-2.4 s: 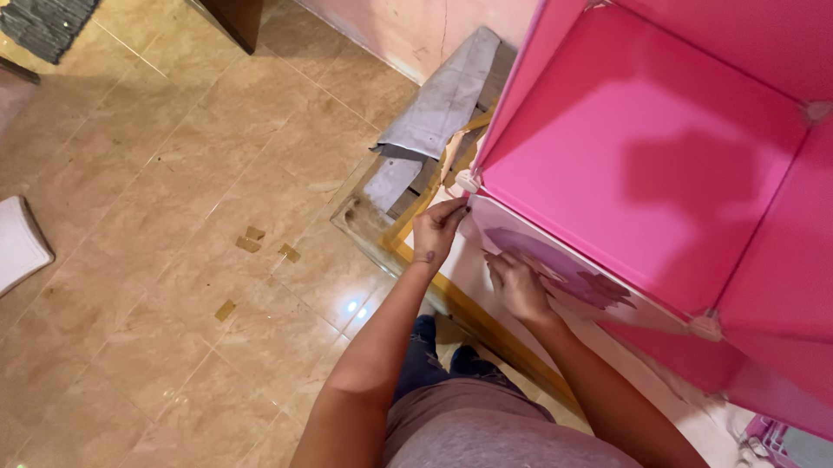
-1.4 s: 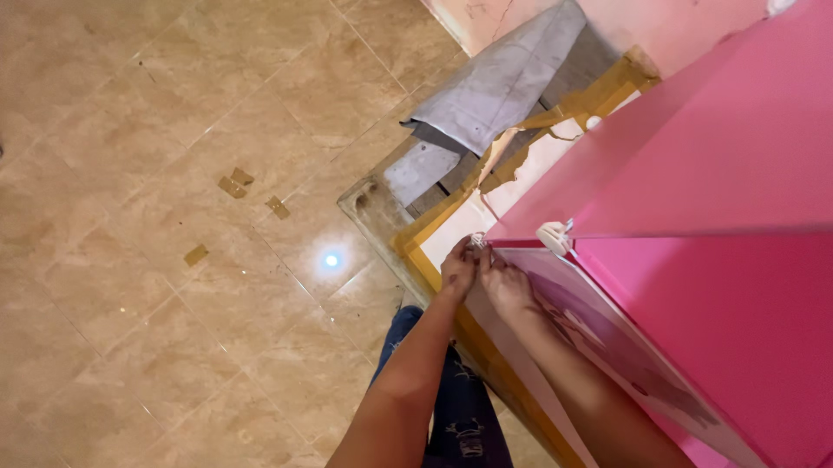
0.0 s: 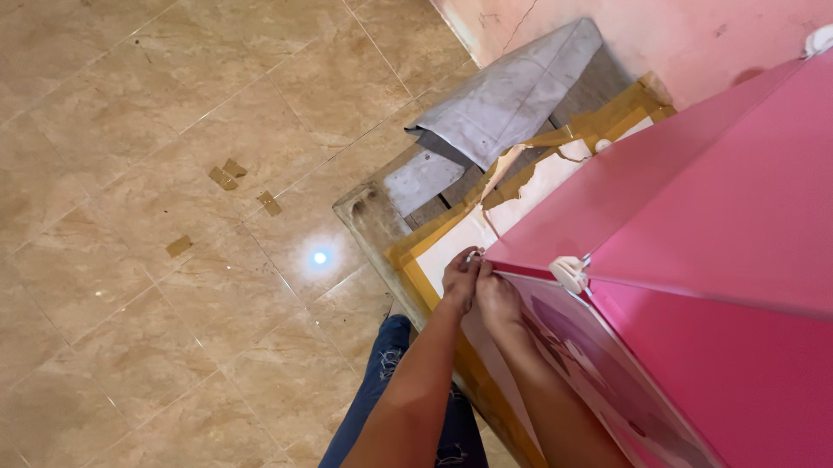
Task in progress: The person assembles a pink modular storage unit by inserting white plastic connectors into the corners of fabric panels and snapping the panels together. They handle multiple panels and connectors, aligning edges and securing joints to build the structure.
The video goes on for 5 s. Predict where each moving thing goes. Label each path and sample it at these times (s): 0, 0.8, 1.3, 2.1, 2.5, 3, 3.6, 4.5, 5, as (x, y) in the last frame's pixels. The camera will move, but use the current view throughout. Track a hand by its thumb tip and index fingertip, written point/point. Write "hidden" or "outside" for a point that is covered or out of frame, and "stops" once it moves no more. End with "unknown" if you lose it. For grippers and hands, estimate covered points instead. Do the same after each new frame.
pale pink panel with purple-haired girl: (592, 360) (604, 356) (610, 362) (610, 359) (614, 356) stops
left hand: (480, 256)/(479, 246) (488, 256)/(487, 249) (488, 255)/(488, 247) (485, 251)/(486, 247) (485, 250)/(488, 247) (483, 248)/(488, 256) stops

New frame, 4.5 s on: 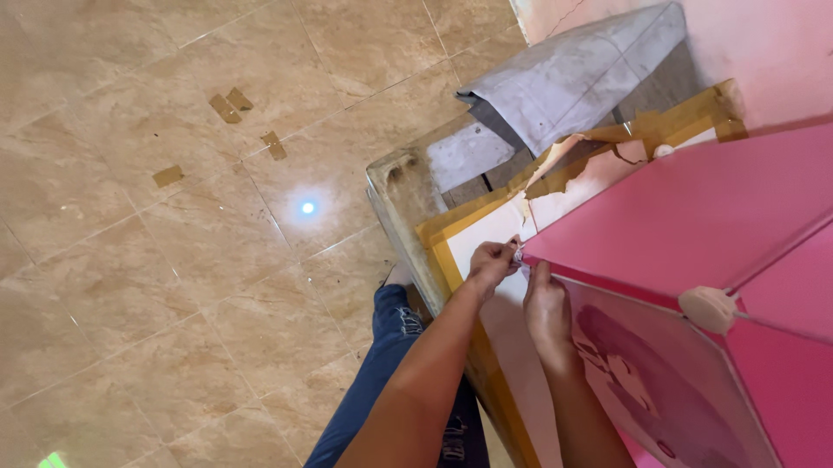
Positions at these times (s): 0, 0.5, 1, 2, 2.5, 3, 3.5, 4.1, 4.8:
pale pink panel with purple-haired girl: (643, 383) (641, 385) (620, 372) (626, 384) (667, 427) (646, 426) (659, 432) outside (631, 421)
left hand: (513, 243)/(517, 253) (518, 241)/(521, 255) (510, 256)/(516, 240) (500, 253)/(505, 244) (574, 274)/(588, 241) (591, 282)/(601, 266) (635, 401)/(664, 398) outside outside
right hand: (532, 271)/(539, 270) (530, 266)/(538, 270) (519, 274)/(518, 258) (572, 327)/(576, 314) (658, 399)/(670, 375) (655, 382)/(667, 361) (681, 451)/(713, 445) outside outside

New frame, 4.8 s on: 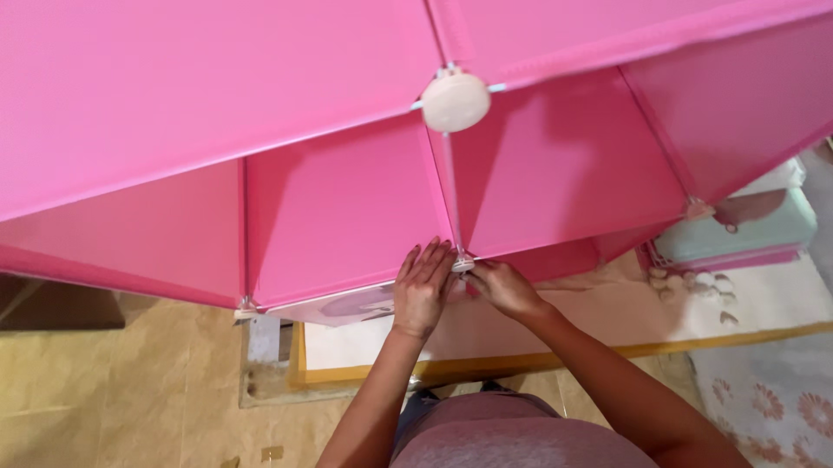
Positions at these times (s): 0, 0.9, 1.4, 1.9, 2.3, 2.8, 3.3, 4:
pale pink panel with purple-haired girl: (364, 307) (342, 287) stops
pale pink panel with brown-haired girl: hidden (820, 140) (820, 140) (820, 140) (785, 88) (786, 85) outside outside
left hand: (454, 273)/(452, 250) (521, 278)/(522, 270) (638, 263)/(652, 249) (708, 253)/(729, 235) (688, 248)/(695, 230) (675, 243)/(678, 232) (663, 238)/(680, 195) (715, 210)/(725, 196)
right hand: (466, 278)/(457, 257) (539, 262)/(536, 257) (651, 241)/(646, 236) (667, 215)/(657, 215) (645, 197)/(641, 201) (659, 184)/(657, 185) (688, 200)/(686, 195) (814, 165)/(832, 150)

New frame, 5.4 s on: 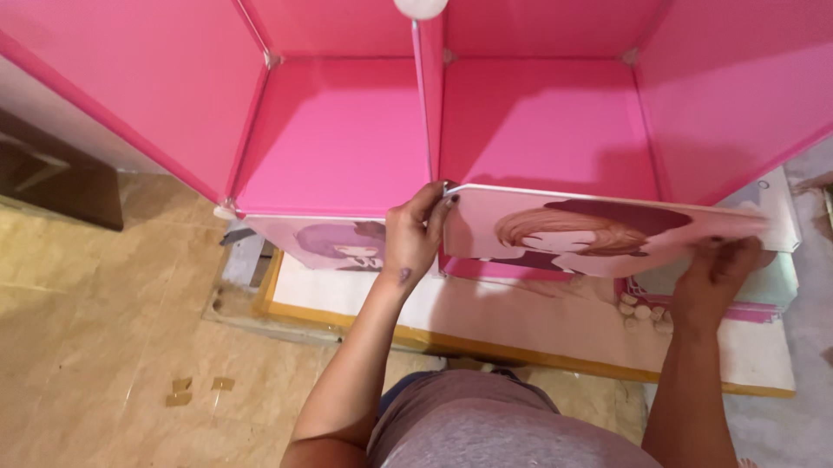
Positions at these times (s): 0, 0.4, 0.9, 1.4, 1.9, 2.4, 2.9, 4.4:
pale pink panel with brown-haired girl: (579, 238) (576, 244) (560, 262) (558, 261) (560, 259) (556, 251) (558, 254) (570, 253)
left hand: (451, 197)/(450, 180) (451, 218)/(450, 201) (453, 253)/(452, 240) (456, 248)/(455, 240) (454, 245)/(454, 240) (450, 249)/(448, 243) (480, 264)/(459, 242) (447, 234)/(444, 216)
right hand: (709, 238)/(721, 232) (697, 240)/(702, 241) (659, 261)/(657, 258) (666, 257)/(666, 259) (670, 254)/(670, 254) (629, 254)/(647, 238) (576, 268)/(578, 236) (583, 257)/(569, 239)

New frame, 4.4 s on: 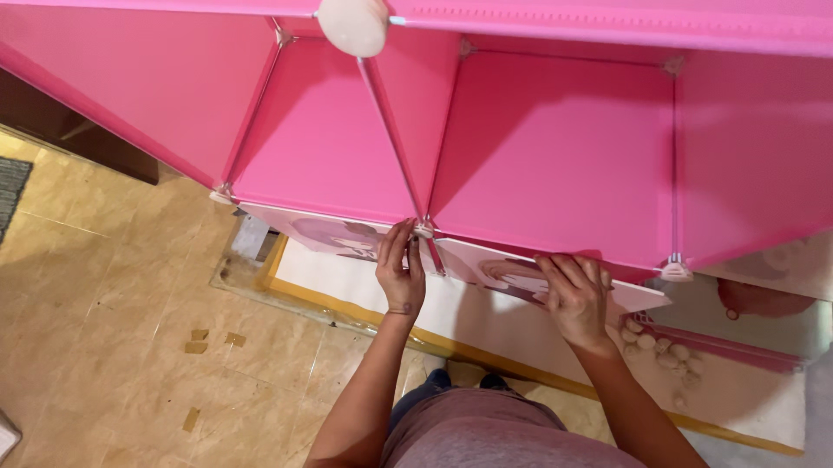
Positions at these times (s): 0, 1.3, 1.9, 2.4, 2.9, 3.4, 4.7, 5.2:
pale pink panel with brown-haired girl: (531, 278) (527, 279) (524, 280) (522, 281) (530, 279) (531, 277) (559, 281) (563, 279)
left hand: (413, 239)/(411, 220) (438, 254)/(415, 226) (430, 257)/(424, 246) (434, 258)/(427, 249) (449, 275)/(455, 271) (441, 255)/(434, 245) (479, 274)/(479, 271) (474, 276)/(474, 268)
right hand: (555, 279)/(542, 258) (551, 275)/(541, 256) (554, 276)/(541, 257) (555, 275)/(540, 258) (555, 273)/(543, 255) (547, 268)/(545, 257) (489, 249)/(478, 243) (494, 254)/(481, 246)

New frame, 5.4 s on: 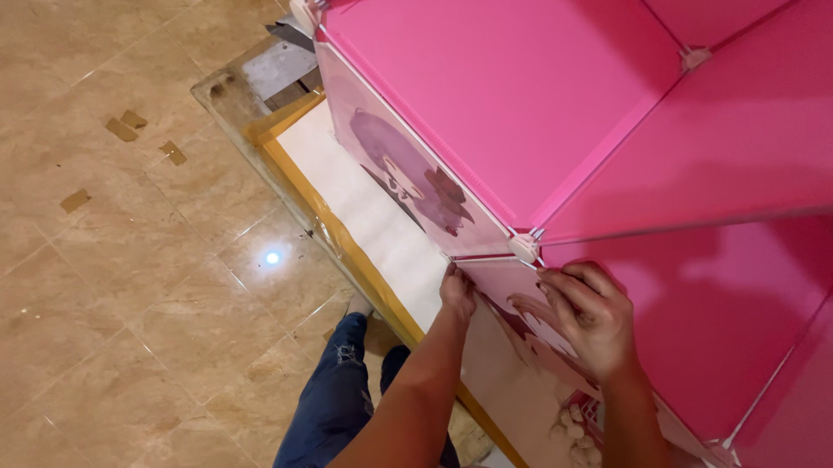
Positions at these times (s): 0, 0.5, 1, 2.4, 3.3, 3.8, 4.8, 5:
pale pink panel with brown-haired girl: (554, 338) (558, 337) (555, 334) (553, 340) (596, 357) (618, 379) (577, 364) (575, 366)
left hand: (458, 268)/(457, 258) (458, 266)/(462, 258) (459, 264)/(465, 256) (465, 270)/(462, 253) (496, 276)/(502, 260) (591, 332)/(634, 317) (561, 346)/(646, 348) (571, 346)/(644, 347)
right hand: (549, 286)/(545, 269) (550, 282)/(547, 265) (544, 283)/(541, 264) (547, 291)/(555, 266) (576, 313)/(580, 289) (638, 371)/(652, 348) (650, 439)/(664, 442) (643, 429)/(659, 431)

